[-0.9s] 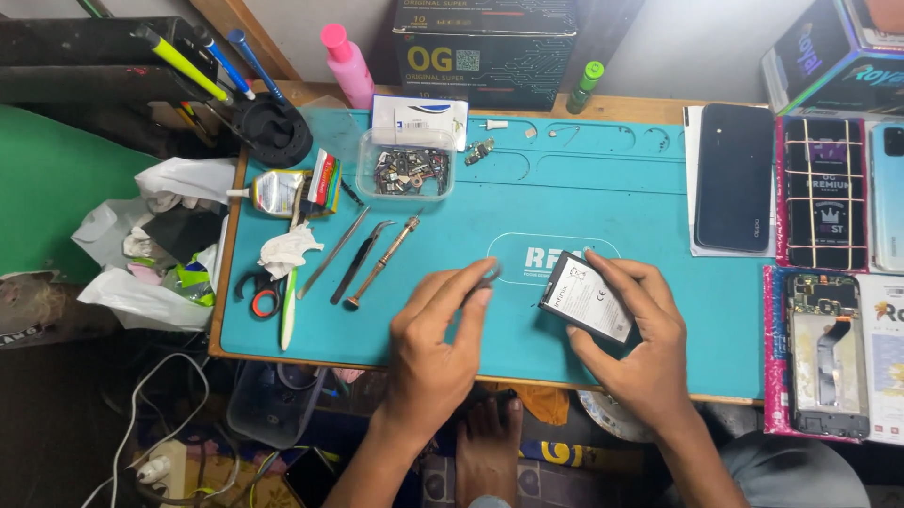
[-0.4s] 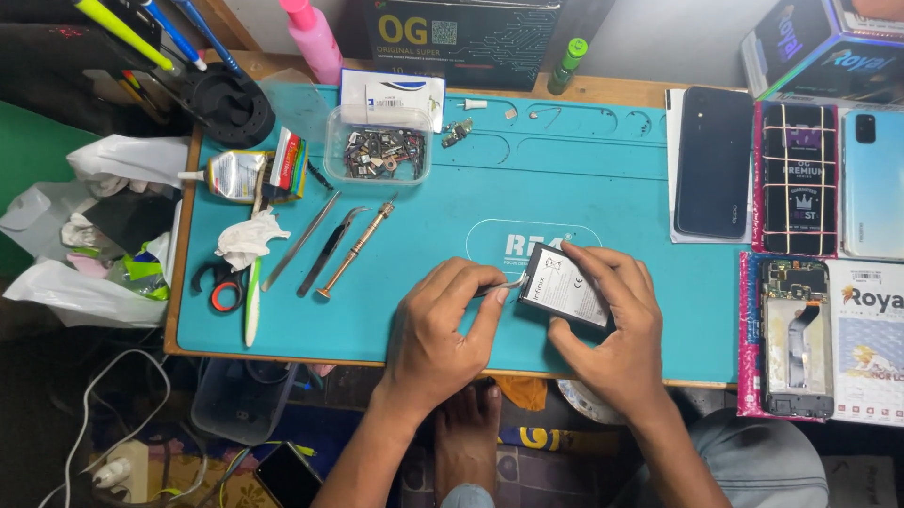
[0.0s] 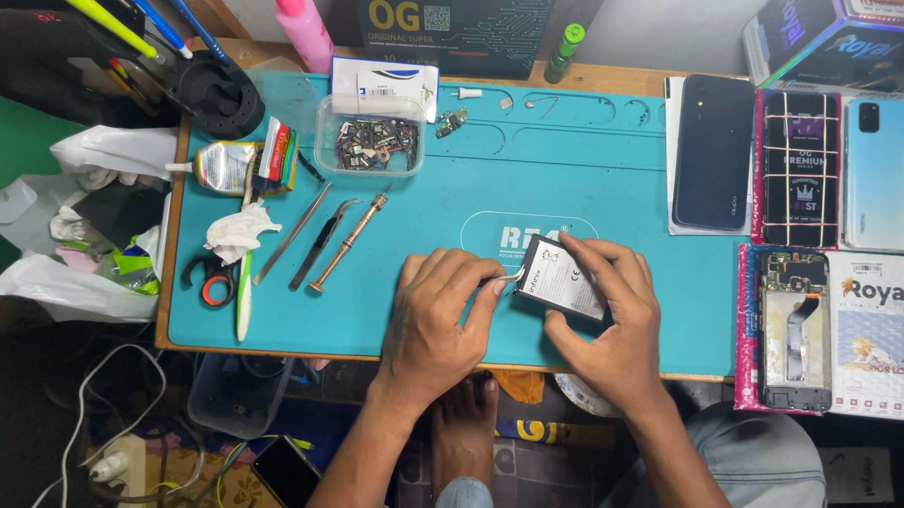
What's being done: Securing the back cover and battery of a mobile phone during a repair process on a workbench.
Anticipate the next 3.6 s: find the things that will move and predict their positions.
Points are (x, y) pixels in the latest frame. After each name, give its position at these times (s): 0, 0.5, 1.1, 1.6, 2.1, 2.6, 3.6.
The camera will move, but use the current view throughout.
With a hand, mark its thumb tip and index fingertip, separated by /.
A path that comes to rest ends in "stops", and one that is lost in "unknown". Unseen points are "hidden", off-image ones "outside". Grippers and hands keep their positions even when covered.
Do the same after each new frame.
phone battery with white label: (564, 281) (562, 283) (561, 290) (561, 293) (560, 294) (549, 298) (553, 285)
black curved-tip tweezers: (494, 279) (496, 279) (494, 285) (491, 286) (471, 276) (482, 300) (493, 281)
right hand: (557, 311)/(563, 237) (556, 311)/(561, 239) (548, 318)/(553, 246) (522, 317)/(550, 245) (521, 318)/(550, 248) (516, 322)/(539, 255) (516, 306)/(542, 240)

